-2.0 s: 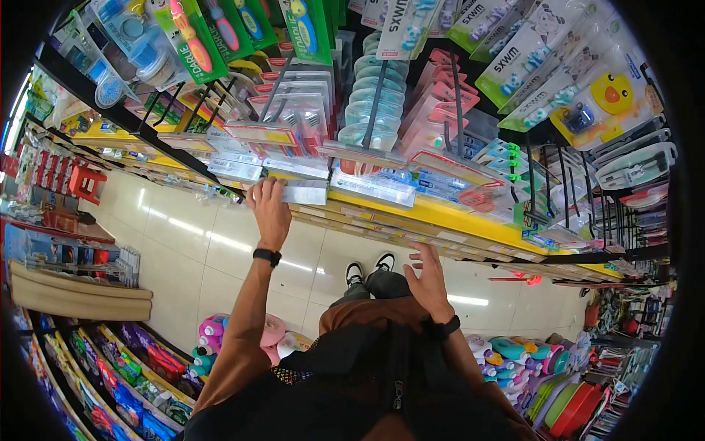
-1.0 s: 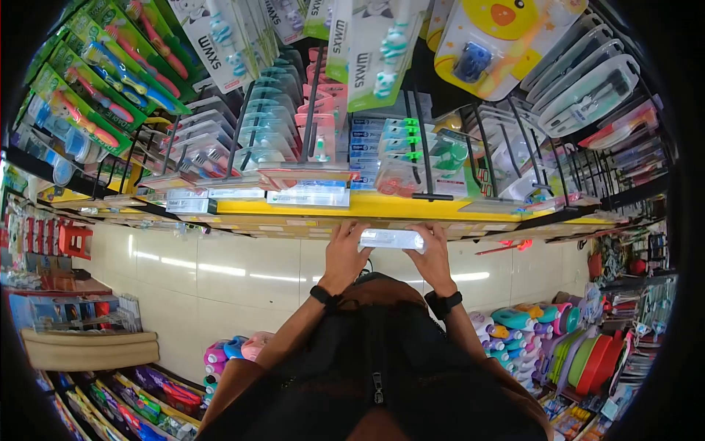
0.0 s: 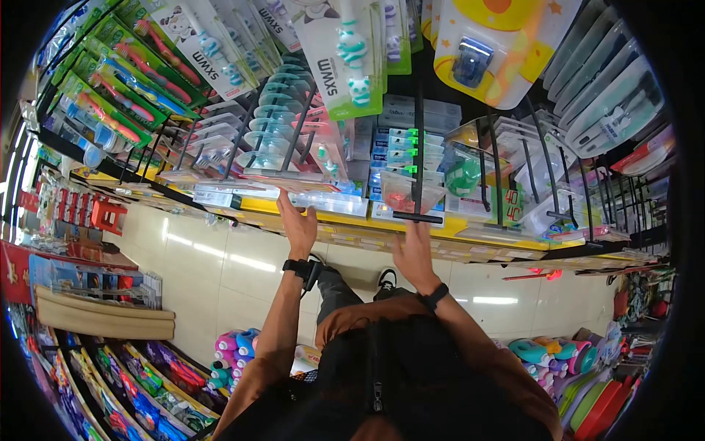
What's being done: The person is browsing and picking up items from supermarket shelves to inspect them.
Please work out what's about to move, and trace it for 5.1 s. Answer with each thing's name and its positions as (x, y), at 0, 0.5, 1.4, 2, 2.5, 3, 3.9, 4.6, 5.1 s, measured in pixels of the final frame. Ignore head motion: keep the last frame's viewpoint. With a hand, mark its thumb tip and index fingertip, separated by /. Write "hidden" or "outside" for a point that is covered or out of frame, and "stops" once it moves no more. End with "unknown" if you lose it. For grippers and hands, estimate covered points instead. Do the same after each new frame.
white toothpaste box: (405, 215) (405, 215) (405, 215) (404, 212) (415, 219) (400, 213) (417, 255) (419, 255) (478, 242)
shiny light blue toothpaste box: hidden (333, 197) (411, 256) (423, 199) stops
left hand: (309, 205)/(284, 181) (316, 221)/(294, 199) (379, 259)/(377, 238) (375, 206)/(380, 184) (385, 208)/(387, 200) (373, 234)/(378, 208) (391, 254)/(393, 232) (388, 257)/(395, 238) (422, 257)/(423, 226)
right hand: (397, 235)/(405, 207) (368, 210)/(374, 180) (435, 264)/(448, 248) (436, 251)/(451, 228) (430, 246)/(444, 220) (422, 238)/(436, 208) (437, 267)/(447, 248) (440, 269)/(448, 246) (483, 254)/(490, 234)

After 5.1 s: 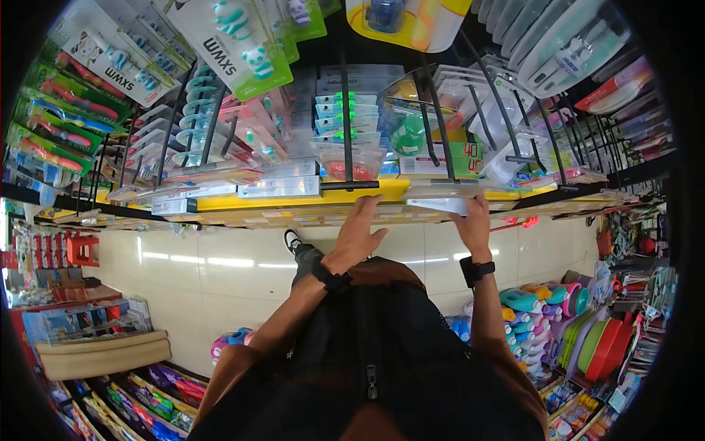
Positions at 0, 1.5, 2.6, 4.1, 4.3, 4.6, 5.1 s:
white toothpaste box: (442, 201) (430, 185) (439, 190) (290, 253) (262, 252) (219, 224) (212, 204)
left hand: (385, 226)/(380, 194) (268, 220)/(260, 186) (282, 215)/(278, 183) (287, 249)/(279, 209) (261, 255)/(260, 230) (213, 236)/(211, 217) (197, 213)/(199, 194)
right hand: (450, 213)/(454, 191) (358, 238)/(359, 213) (448, 202)/(454, 171) (320, 264)/(326, 240) (291, 258)/(275, 241) (274, 260)/(263, 229) (285, 268)/(276, 244)

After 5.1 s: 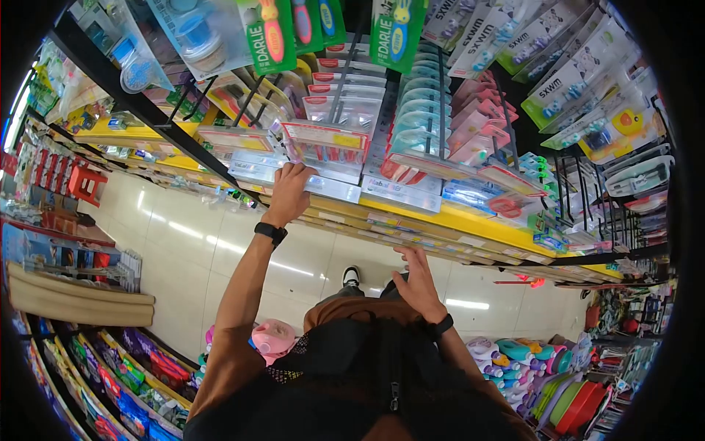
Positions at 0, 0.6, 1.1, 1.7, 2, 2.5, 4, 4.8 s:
left hand: (300, 190)/(313, 171) (307, 196)/(312, 172) (353, 201)/(343, 175) (313, 268)/(306, 260) (298, 330)/(295, 333) (254, 322)/(255, 321) (102, 156)/(100, 149) (113, 134)/(109, 123)
right hand: (396, 272)/(397, 248) (387, 264)/(389, 240) (385, 257)/(383, 233) (372, 228)/(369, 199) (372, 229)/(365, 207) (360, 232)/(368, 203) (124, 158)/(119, 149) (119, 140)/(117, 124)

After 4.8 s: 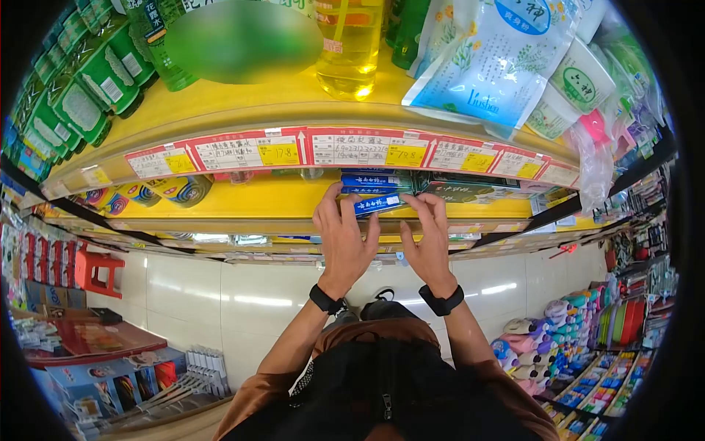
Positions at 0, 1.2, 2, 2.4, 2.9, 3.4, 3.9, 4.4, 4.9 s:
small blue and green toothpaste box: (378, 204) (358, 229) (261, 209) (246, 204) (243, 204) (243, 204) hidden hidden hidden
dark green toothpaste box: (458, 187) (458, 187) (458, 187) (455, 179) (408, 224) (301, 209) (274, 197) (268, 200) (268, 200)
pink toothpaste box: (531, 187) (531, 187) (531, 187) (531, 187) (531, 187) (531, 187) (531, 187) (525, 188) (529, 201)
left hand: (373, 214)/(358, 192) (350, 240)/(338, 221) (257, 220)/(249, 201) (250, 217)/(242, 196) (389, 254)/(391, 216) (278, 228)/(269, 200) (254, 214)/(247, 185) (273, 226)/(262, 203) (410, 274)/(418, 261)
right hand: (407, 225)/(406, 196) (386, 239)/(393, 214) (424, 226)/(433, 195) (478, 195)/(494, 163) (425, 243)/(437, 213) (358, 223)/(352, 194) (466, 209)/(473, 186) (529, 193)/(545, 173) (536, 212)/(548, 194)

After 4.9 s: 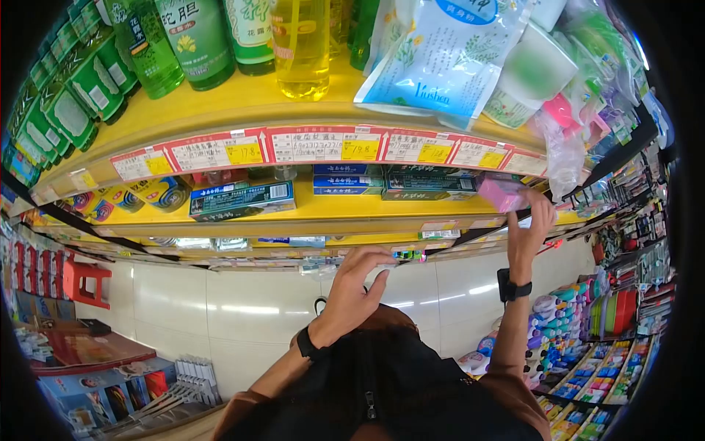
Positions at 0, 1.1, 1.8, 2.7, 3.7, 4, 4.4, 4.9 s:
pink toothpaste box: (503, 195) (216, 185) (231, 182) (224, 188) stops
small blue and green toothpaste box: (347, 186) (347, 186) (347, 186) (344, 186) (351, 217) (353, 197) (342, 168) (340, 166)
left hand: (383, 270)/(390, 257) (210, 199)/(189, 172) (195, 200)/(195, 164) (320, 252)/(318, 226) (336, 226)/(331, 197) (333, 208)/(330, 185) (313, 180)/(306, 146) (207, 209)/(213, 172)
right hand: (511, 206)/(522, 186) (367, 256)/(363, 230) (379, 254)/(377, 228) (354, 199)/(352, 169) (362, 222)/(354, 205) (373, 211)/(373, 186) (370, 156)/(372, 138) (363, 157)/(367, 139)

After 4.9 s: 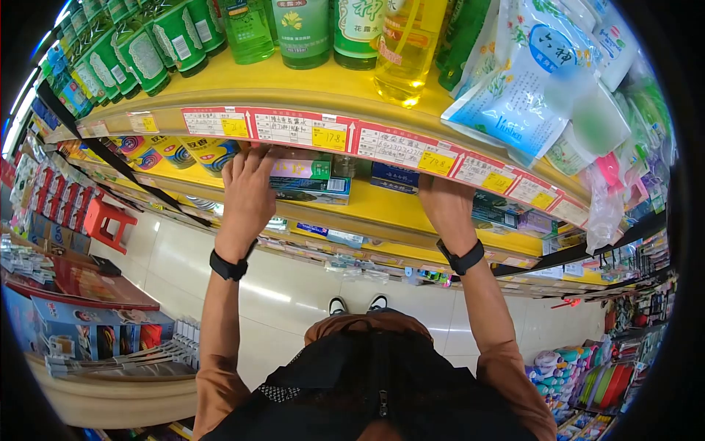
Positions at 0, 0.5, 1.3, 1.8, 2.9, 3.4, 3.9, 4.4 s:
dark green toothpaste box: (305, 190) (305, 190) (305, 190) (305, 190) (355, 202) (479, 215) (481, 216) (472, 210)
pink toothpaste box: (289, 169) (329, 183) (522, 252) (533, 242) (541, 232) stops
left hand: (262, 183)/(277, 149) (292, 201)/(301, 170) (475, 268)/(488, 242) (414, 242)/(423, 225) (310, 217)/(319, 187) (443, 222)/(451, 200) (449, 208)/(452, 191) (266, 184)/(270, 157)
right hand: (423, 171)/(430, 155) (408, 241)/(418, 198) (521, 266)/(527, 242) (541, 251)/(545, 232) (461, 248)/(467, 230) (484, 244)/(495, 215) (501, 222)/(520, 207) (487, 248)/(495, 229)

